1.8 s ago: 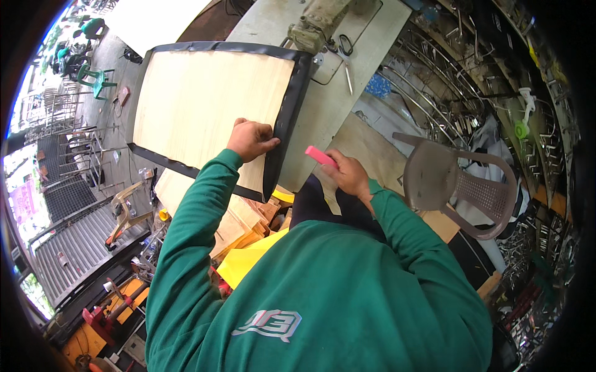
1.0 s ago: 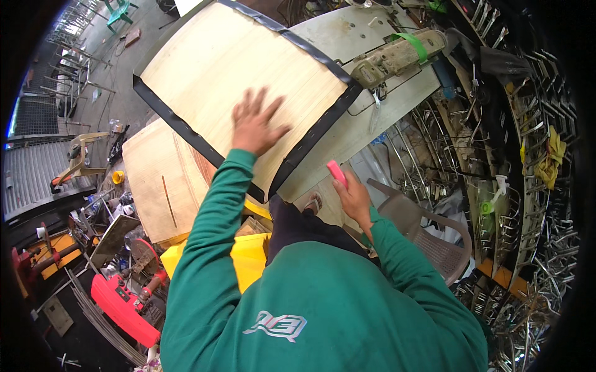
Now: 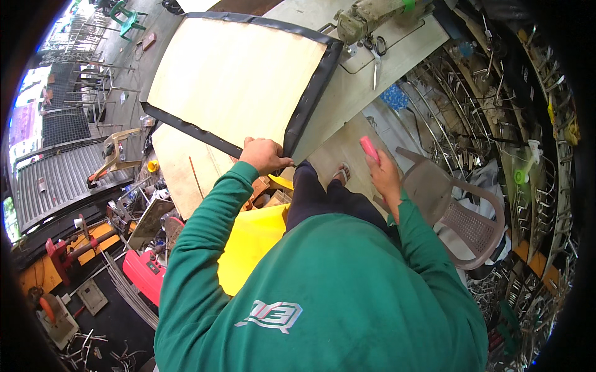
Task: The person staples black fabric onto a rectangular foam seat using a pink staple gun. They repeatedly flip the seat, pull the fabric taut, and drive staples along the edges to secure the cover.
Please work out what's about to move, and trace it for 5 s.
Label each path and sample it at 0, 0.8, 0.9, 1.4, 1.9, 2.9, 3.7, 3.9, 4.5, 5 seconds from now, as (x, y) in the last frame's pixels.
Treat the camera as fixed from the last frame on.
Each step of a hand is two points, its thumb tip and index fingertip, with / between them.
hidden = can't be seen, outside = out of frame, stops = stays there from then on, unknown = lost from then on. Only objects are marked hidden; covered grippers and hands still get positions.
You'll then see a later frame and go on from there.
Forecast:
black-covered seat with plywood base: (237, 79) (238, 84) (238, 84) (240, 80) (241, 81) (241, 92) (241, 92) (241, 92) (241, 92) (234, 85)
pink staple gun: (371, 151) (288, 158) (287, 157) (339, 148) (340, 145) (301, 169) (304, 157) (301, 165) (323, 169) (331, 128)
left hand: (289, 160)/(274, 160) (274, 146)/(273, 138) (275, 134)/(269, 135) (275, 159)/(258, 159) (278, 163)/(269, 162) (334, 192)/(323, 186) (328, 161)/(322, 161) (324, 195)/(315, 187) (312, 183)/(303, 174) (290, 151)/(281, 153)
right hand: (368, 156)/(371, 156) (288, 167)/(298, 159) (287, 166)/(297, 159) (334, 154)/(339, 149) (335, 152)/(339, 149) (314, 176)/(316, 166) (313, 173)/(318, 165) (305, 175)/(308, 162) (325, 180)/(330, 174) (322, 136)/(332, 131)

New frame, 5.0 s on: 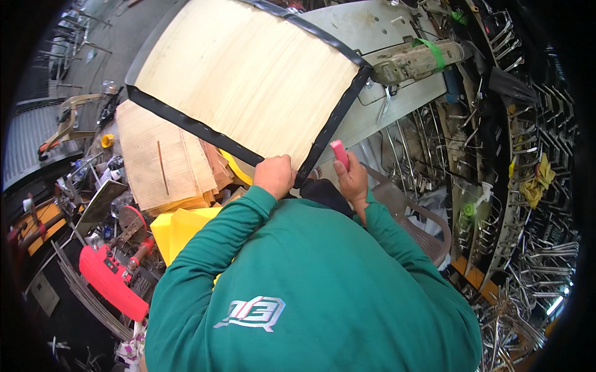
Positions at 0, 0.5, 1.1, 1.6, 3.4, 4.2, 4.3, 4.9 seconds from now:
black-covered seat with plywood base: (250, 82) (252, 79) (236, 86) (302, 110) (225, 42) (262, 45) (342, 67) (293, 68)
pink staple gun: (341, 155) (373, 150) (333, 88) (417, 160) hidden (348, 38) (377, 88) (354, 154)
left hand: (296, 168)/(285, 167) (230, 150)/(226, 148) (213, 152)/(216, 142) (338, 154)/(252, 99) (122, 16)/(154, 5) (307, 113)/(131, 29) (496, 186)/(390, 57) (335, 126)/(314, 119)
right hand: (334, 162)/(338, 157) (364, 156)/(367, 148) (331, 104)/(336, 93) (420, 142)/(397, 142) (406, 132)/(398, 115) (336, 24)/(302, 30) (370, 78)/(324, 65) (358, 130)/(346, 133)

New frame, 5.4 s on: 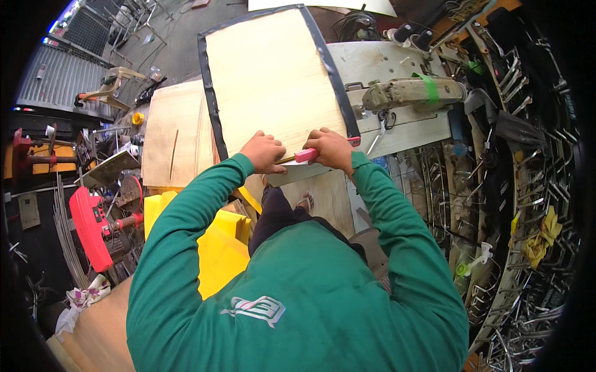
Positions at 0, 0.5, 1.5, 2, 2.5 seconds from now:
pink staple gun: (309, 155) (306, 149) (295, 159) (298, 158) (326, 224)
left hand: (285, 168)/(278, 158) (290, 160)/(282, 156) (287, 151)/(293, 121) (333, 157)/(322, 155) (338, 162)/(331, 155)
right hand: (311, 162)/(308, 149) (310, 158)/(311, 150) (290, 167)/(300, 167) (303, 171)/(304, 166) (315, 186)/(320, 183)

